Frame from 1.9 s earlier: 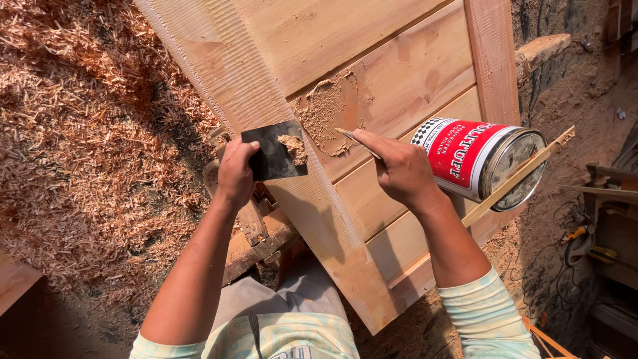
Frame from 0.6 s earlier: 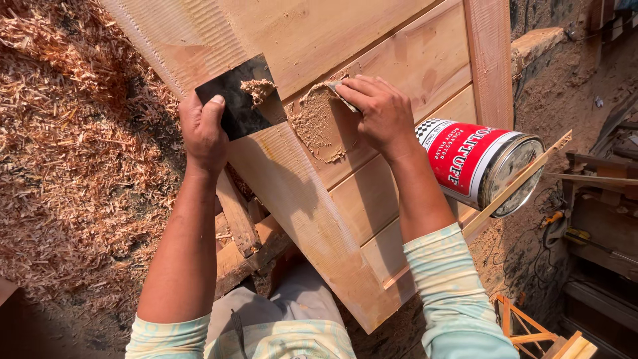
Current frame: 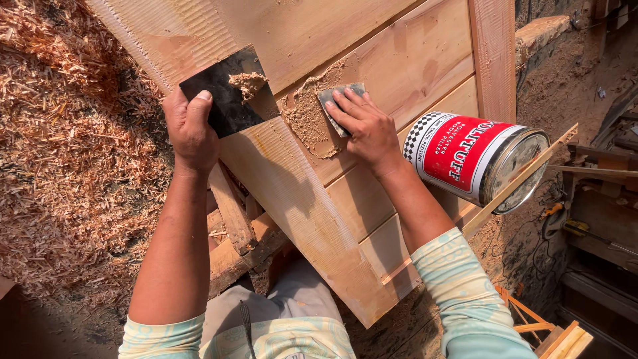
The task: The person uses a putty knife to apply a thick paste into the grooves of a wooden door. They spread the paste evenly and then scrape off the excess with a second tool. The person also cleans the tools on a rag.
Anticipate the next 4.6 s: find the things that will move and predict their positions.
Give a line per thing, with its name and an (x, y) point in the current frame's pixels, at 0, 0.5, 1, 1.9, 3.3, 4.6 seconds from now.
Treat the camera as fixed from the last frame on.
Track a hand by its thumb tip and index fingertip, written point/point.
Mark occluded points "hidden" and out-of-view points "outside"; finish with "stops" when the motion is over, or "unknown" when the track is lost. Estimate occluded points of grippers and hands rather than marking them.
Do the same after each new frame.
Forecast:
small metal putty knife blade: (340, 106) (344, 145) (339, 108) (325, 132) (340, 153) (322, 89)
right hand: (349, 126)/(328, 103) (358, 165)/(331, 141) (364, 123)/(337, 96) (335, 152)/(315, 135) (352, 170)/(333, 158) (334, 95)/(319, 79)

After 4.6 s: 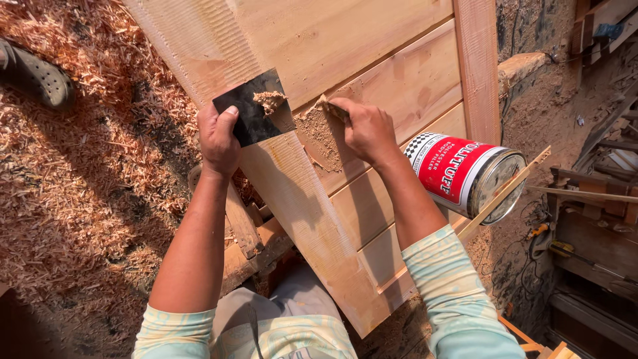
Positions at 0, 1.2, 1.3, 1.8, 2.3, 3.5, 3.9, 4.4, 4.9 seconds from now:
large dark metal scraper blade: (254, 108) (437, 198) (456, 200) (451, 187) (440, 181) (323, 153) (278, 143) (238, 186) (247, 183)
small metal putty knife blade: (334, 110) (537, 259) (558, 263) (539, 247) (556, 252) (397, 187) (385, 156) (347, 152) (357, 172)
left hand: (233, 110)/(245, 90) (410, 197)/(427, 178) (430, 196)/(444, 184) (426, 180)/(430, 176) (411, 175)/(421, 170) (302, 151)/(305, 149) (252, 144)/(261, 129) (215, 193)/(225, 172) (227, 189)/(234, 179)
right hand: (344, 115)/(331, 101) (540, 279)/(579, 265) (551, 285)/(599, 279) (537, 262)/(565, 249) (549, 263)/(570, 226) (394, 209)/(404, 173) (390, 164)/(388, 144) (354, 156)/(346, 137) (368, 178)/(354, 157)

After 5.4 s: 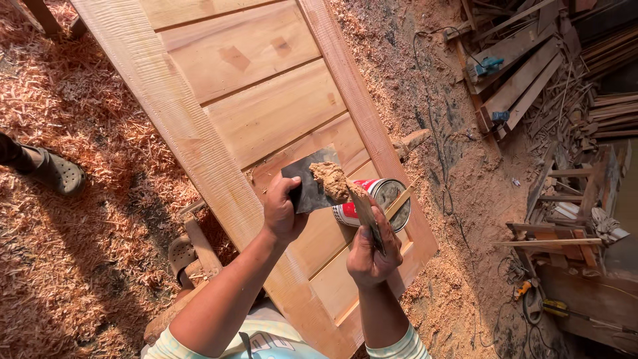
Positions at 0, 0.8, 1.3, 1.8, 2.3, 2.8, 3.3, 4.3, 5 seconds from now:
large dark metal scraper blade: (314, 181) (216, 167) (189, 209) (194, 201) (203, 207) (210, 209) (218, 208) (287, 218) outside
small metal putty knife blade: (365, 213) (304, 186) (278, 167) (254, 180) (287, 217) (256, 188) (279, 192) (350, 248) outside
left hand: (294, 179)/(303, 168) (192, 171)/(205, 154) (171, 211)/(179, 195) (173, 205)/(182, 190) (183, 210)/(192, 191) (191, 209)/(199, 193) (201, 211)/(208, 202) (271, 213)/(284, 201) outside
right hand: (366, 226)/(375, 207) (309, 188)/(301, 174) (281, 169)/(275, 160) (267, 186)/(250, 179) (300, 213)/(285, 219) (268, 189)/(252, 188) (289, 193)/(273, 193) (352, 260)/(359, 242) outside

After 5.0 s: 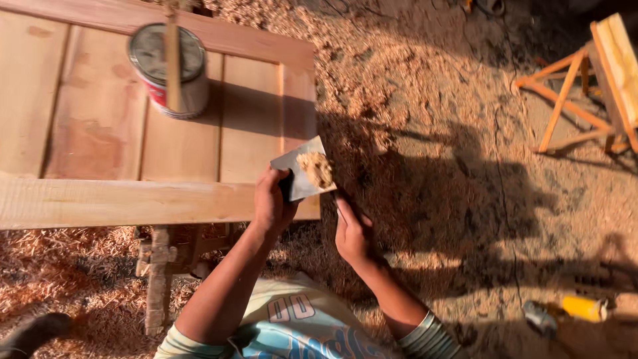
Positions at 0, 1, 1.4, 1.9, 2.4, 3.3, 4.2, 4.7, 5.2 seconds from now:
large dark metal scraper blade: (303, 170) (396, 152) (394, 69) outside outside outside outside outside outside
small metal putty knife blade: (337, 194) (453, 227) (452, 111) (434, 12) outside outside outside outside outside
left hand: (284, 173)/(293, 158) (381, 141)/(390, 143) (380, 61)/(384, 66) outside outside outside outside outside outside
right hand: (342, 213)/(340, 196) (465, 228)/(460, 227) (459, 111)/(458, 114) (441, 6)/(437, 13) outside outside outside outside outside

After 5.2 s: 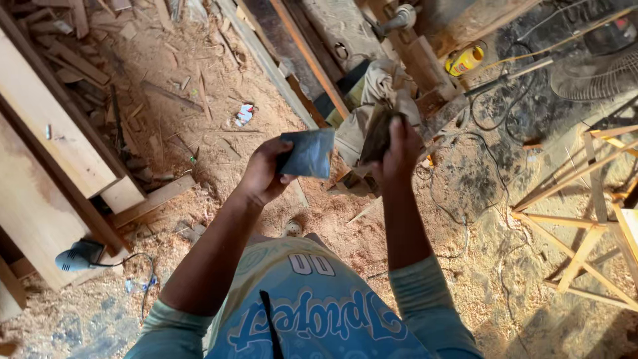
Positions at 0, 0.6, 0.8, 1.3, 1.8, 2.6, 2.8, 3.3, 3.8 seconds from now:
large dark metal scraper blade: (306, 154) (293, 157) (296, 167) (285, 161) (270, 136) (305, 146) (311, 142) (321, 144) (307, 139)
small metal putty knife blade: (380, 135) (349, 176) (355, 145) (330, 162) (347, 128) (366, 145) (370, 150) (379, 160) (354, 197)
left hand: (289, 143)/(307, 142) (276, 147)/(283, 151) (282, 153)/(288, 155) (275, 155)/(284, 154) (253, 141)/(261, 134) (287, 148)/(291, 147) (290, 147)/(294, 148) (302, 147)/(305, 150) (287, 144)/(289, 144)
right hand: (393, 130)/(394, 117) (352, 153)/(349, 152) (355, 131)/(355, 129) (331, 147)/(333, 147) (354, 126)/(357, 126) (384, 152)/(388, 146) (382, 163)/(388, 159) (386, 173)/(391, 166) (366, 168)/(368, 171)

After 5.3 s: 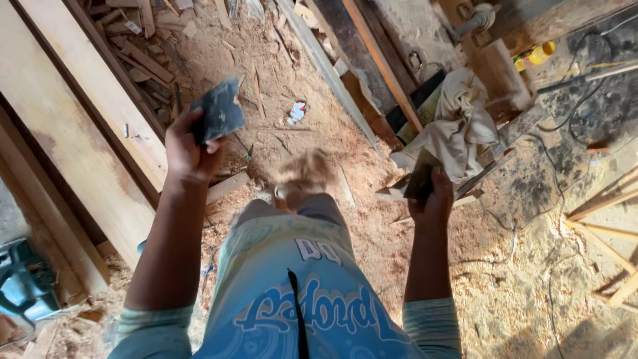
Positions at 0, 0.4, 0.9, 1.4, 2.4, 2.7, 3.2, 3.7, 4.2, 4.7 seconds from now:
large dark metal scraper blade: (216, 111) (214, 104) (169, 104) (139, 130) (152, 99) (137, 141) (184, 130) (198, 71) (235, 49) (215, 73)
small metal putty knife blade: (423, 177) (404, 196) (402, 176) (380, 144) (398, 173) (352, 118) (334, 113) (258, 75) (236, 24) (251, 29)
left hand: (197, 109)/(209, 107) (192, 102)/(206, 100) (149, 107)/(158, 107) (119, 135)/(129, 127) (124, 98)/(136, 90) (114, 146)/(120, 143) (162, 125)/(171, 120) (165, 66)/(176, 68) (227, 51)/(225, 55) (201, 75)/(201, 73)
right hand: (436, 170)/(429, 161) (420, 189)/(416, 182) (423, 167)/(415, 159) (395, 134)/(388, 127) (418, 162)/(411, 156) (365, 105)/(354, 99) (343, 97)/(334, 96) (249, 60)/(266, 51) (241, 19)/(248, 26) (253, 28)/(254, 26)

